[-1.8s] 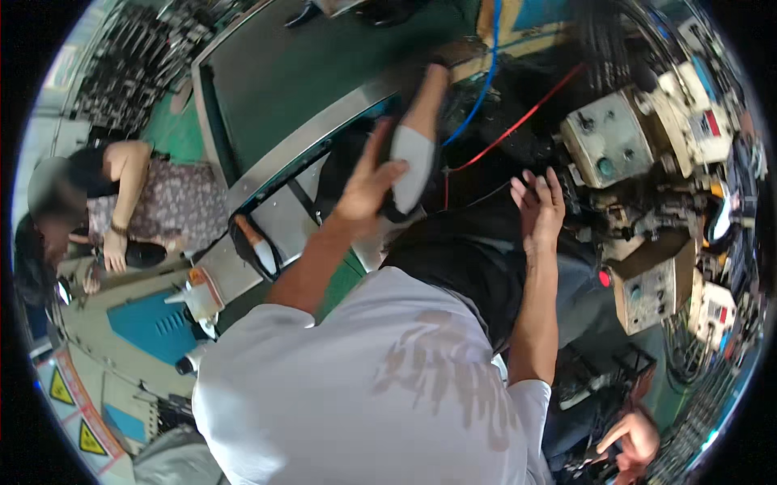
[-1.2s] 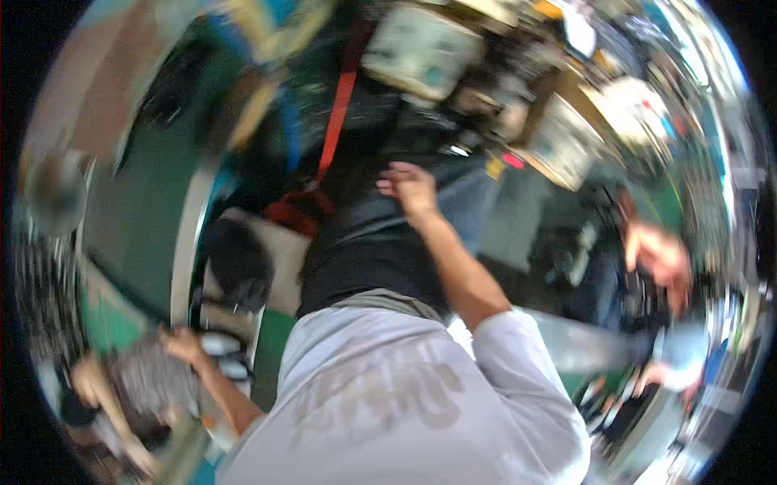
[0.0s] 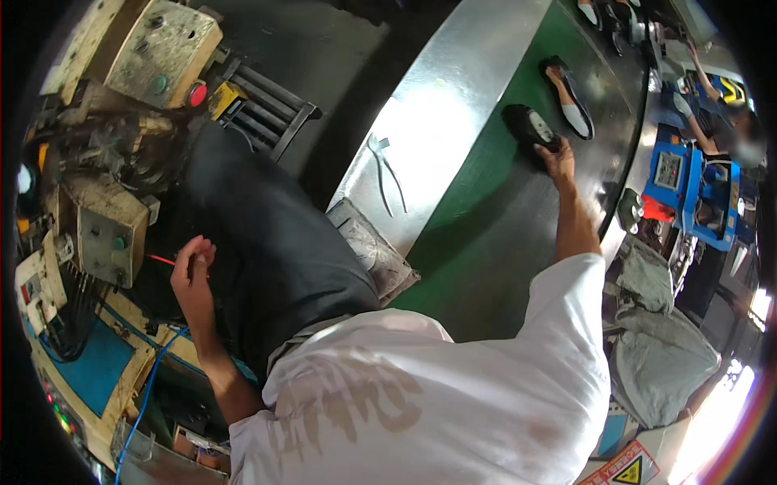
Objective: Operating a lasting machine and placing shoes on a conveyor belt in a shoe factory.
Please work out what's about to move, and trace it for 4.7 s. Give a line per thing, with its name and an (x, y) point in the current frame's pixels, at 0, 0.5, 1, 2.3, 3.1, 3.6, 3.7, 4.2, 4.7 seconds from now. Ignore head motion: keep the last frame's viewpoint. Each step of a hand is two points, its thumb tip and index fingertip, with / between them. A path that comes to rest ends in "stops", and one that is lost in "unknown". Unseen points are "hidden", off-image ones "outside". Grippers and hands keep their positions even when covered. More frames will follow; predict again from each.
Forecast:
black shoe with tan and white insole: hidden hidden hidden hidden (109, 325) (161, 354) (156, 359) (153, 307) (130, 287)
black shoe with tan and white insole: (534, 133) (436, 192) (253, 238) (192, 177) (44, 171) (44, 186) (43, 184) hidden hidden
left hand: (198, 254)/(201, 238) (288, 180)/(287, 139) (181, 208)/(182, 200) (54, 204)/(71, 181) (109, 328)/(117, 283) (157, 353)/(166, 318) (149, 361)/(164, 318) (153, 310)/(172, 279) (131, 286)/(154, 253)
right hand: (534, 144)/(550, 133) (470, 177)/(439, 171) (246, 203)/(256, 184) (249, 239)/(208, 215) (83, 198)/(56, 193) stops

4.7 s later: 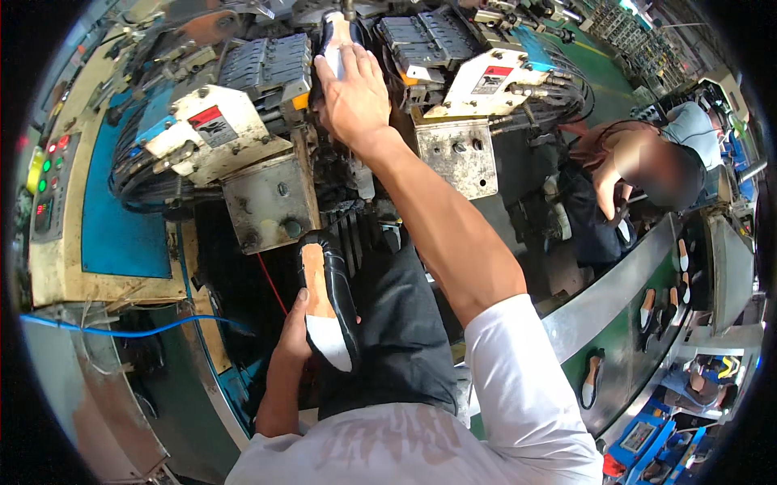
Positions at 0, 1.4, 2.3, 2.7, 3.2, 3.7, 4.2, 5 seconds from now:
black shoe with tan and white insole: (327, 301) (304, 475) hidden hidden hidden hidden hidden hidden
black shoe with tan and white insole: (338, 51) (349, 70) stops
black shoe with tan and white insole: (591, 378) (591, 378) (591, 378) (591, 378) (583, 386) (537, 393) (431, 361) (408, 376)
left hand: (300, 287)/(335, 286) outside (449, 350)/(458, 343) (413, 323)/(421, 320) (389, 307)/(396, 305) (519, 349)/(529, 330) (414, 300)/(416, 287) (386, 381)/(391, 326)
right hand: (327, 92)/(324, 54) (377, 287)/(372, 273) (500, 397)/(506, 393) (552, 411)/(571, 408) (564, 382)/(582, 383) (513, 385)/(527, 379) (425, 366)/(443, 323) (417, 387)/(445, 348)

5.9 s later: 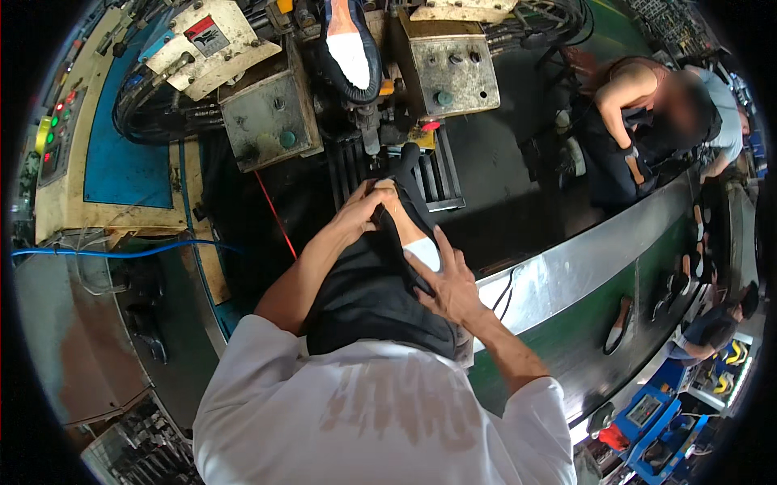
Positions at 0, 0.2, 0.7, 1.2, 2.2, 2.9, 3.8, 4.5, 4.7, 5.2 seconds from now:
black shoe with tan and white insole: (348, 46) (348, 46) (335, 63) (267, 222) (314, 230) (307, 243) (305, 241) (316, 244) (318, 220) (327, 189)
black shoe with tan and white insole: (409, 233) (433, 217) (412, 62) (356, 37) (375, 40) (376, 65) (348, 50) outside outside outside
left hand: (385, 185)/(383, 179) (342, 137)/(344, 132) (315, 36)/(338, 46) (234, 210)/(277, 200) (288, 213)/(320, 217) (285, 220)/(312, 226) (281, 223)/(312, 227) (292, 230)/(321, 229) (301, 210)/(321, 210) (317, 181)/(322, 173)
right hand: (421, 293)/(408, 251) (430, 277)/(429, 242) (413, 139)/(399, 87) (346, 97)/(333, 56) (366, 90)/(363, 49) (375, 133)/(378, 113) (341, 156)/(324, 121) (333, 35)/(320, 8) (327, 10)/outside (330, 44)/(327, 6)

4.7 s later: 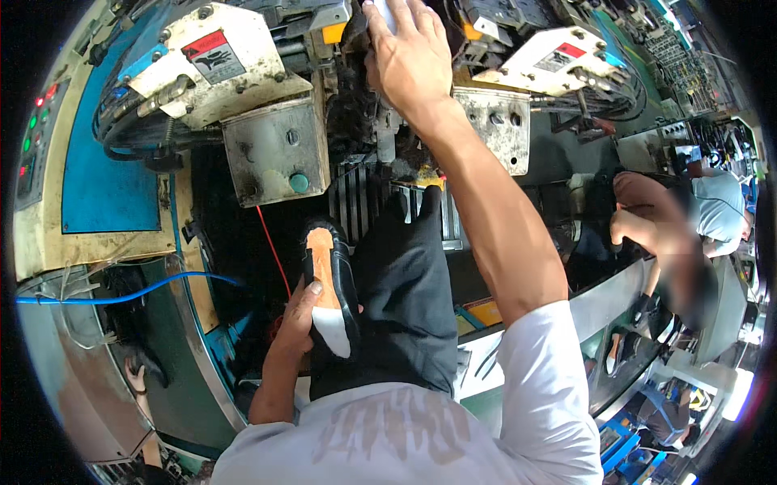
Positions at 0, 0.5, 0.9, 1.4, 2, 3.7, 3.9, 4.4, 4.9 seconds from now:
black shoe with tan and white insole: (329, 289) (343, 265) (321, 324) (234, 440) (284, 455) hidden hidden hidden hidden
black shoe with tan and white insole: (583, 375) (583, 375) (583, 375) (583, 375) (583, 375) (512, 363) (462, 340) (428, 316) (487, 294)
left hand: (313, 281)/(330, 272) (335, 259)/(335, 238) (310, 342)/(302, 296) (241, 442)/(232, 443) (234, 423)/(222, 424) (519, 326)/(533, 311) (464, 280)/(473, 268) (403, 254)/(401, 250) (341, 119)/(344, 114)
right hand: (371, 41)/(366, 4) (367, 89)/(374, 39) (291, 291)/(313, 243) (327, 283)/(322, 273) (354, 292)/(342, 282) (497, 373)/(507, 357) (456, 361)/(469, 323) (421, 355)/(418, 334) (463, 339)/(476, 312)

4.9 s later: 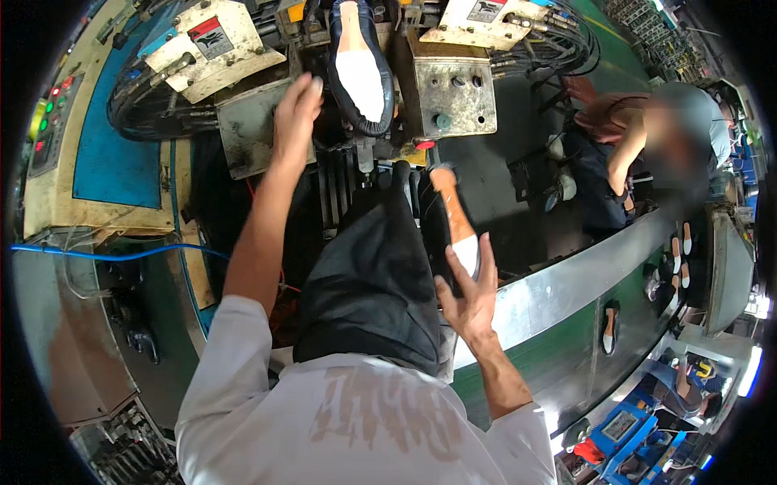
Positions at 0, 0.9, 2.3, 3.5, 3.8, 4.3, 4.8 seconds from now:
black shoe with tan and white insole: (359, 63) (260, 243) (301, 223) (295, 429) hidden hidden hidden
black shoe with tan and white insole: (454, 224) (342, 40) hidden (350, 4) stops
left hand: (313, 84)/(317, 83) (244, 236)/(280, 228) (292, 219)/(293, 205) (273, 430)/(272, 438) (206, 393)/(200, 391) (442, 267)/(456, 264) (478, 323)/(491, 316)
right hand: (441, 283)/(449, 251) (348, 100)/(350, 58) (298, 85)/(318, 31) (362, 238)/(352, 228) (351, 239)/(346, 231) (505, 370)/(511, 368) (562, 375)/(576, 376)

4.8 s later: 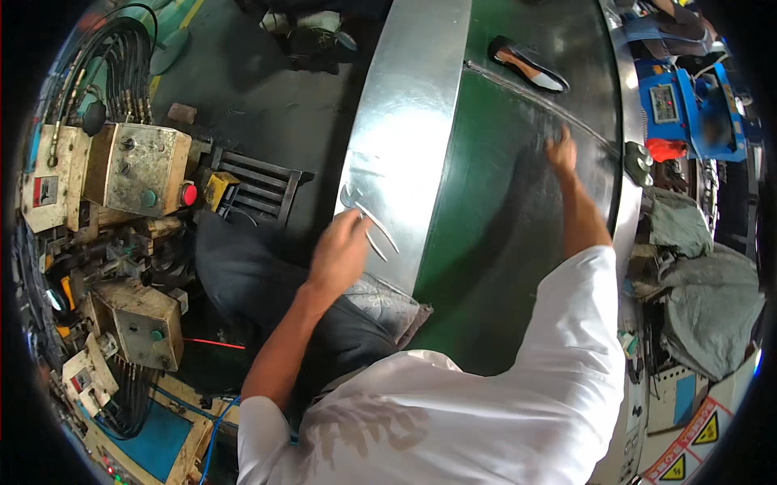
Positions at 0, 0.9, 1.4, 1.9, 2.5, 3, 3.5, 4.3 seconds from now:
black shoe with tan and white insole: (54, 311) (54, 311) (54, 311) (54, 311) (54, 311) (54, 311) (78, 323) (194, 421)
black shoe with tan and white insole: (529, 67) (497, 88) (249, 296) (192, 412) (192, 362) (194, 340) (81, 340) (72, 322)
left hand: (365, 241)/(369, 220) (415, 220)/(418, 193) (228, 227)/(225, 209) (223, 399)/(193, 355) (196, 308)/(195, 290) (196, 292)/(194, 280) (76, 301)/(80, 282) (210, 423)/(208, 401)
right hand: (550, 140)/(566, 125) (506, 93)/(524, 94) (299, 288)/(309, 233) (278, 333)/(227, 314) (266, 339)/(222, 308) (281, 322)/(245, 327) (147, 303)/(112, 299) (107, 309)/(84, 311)

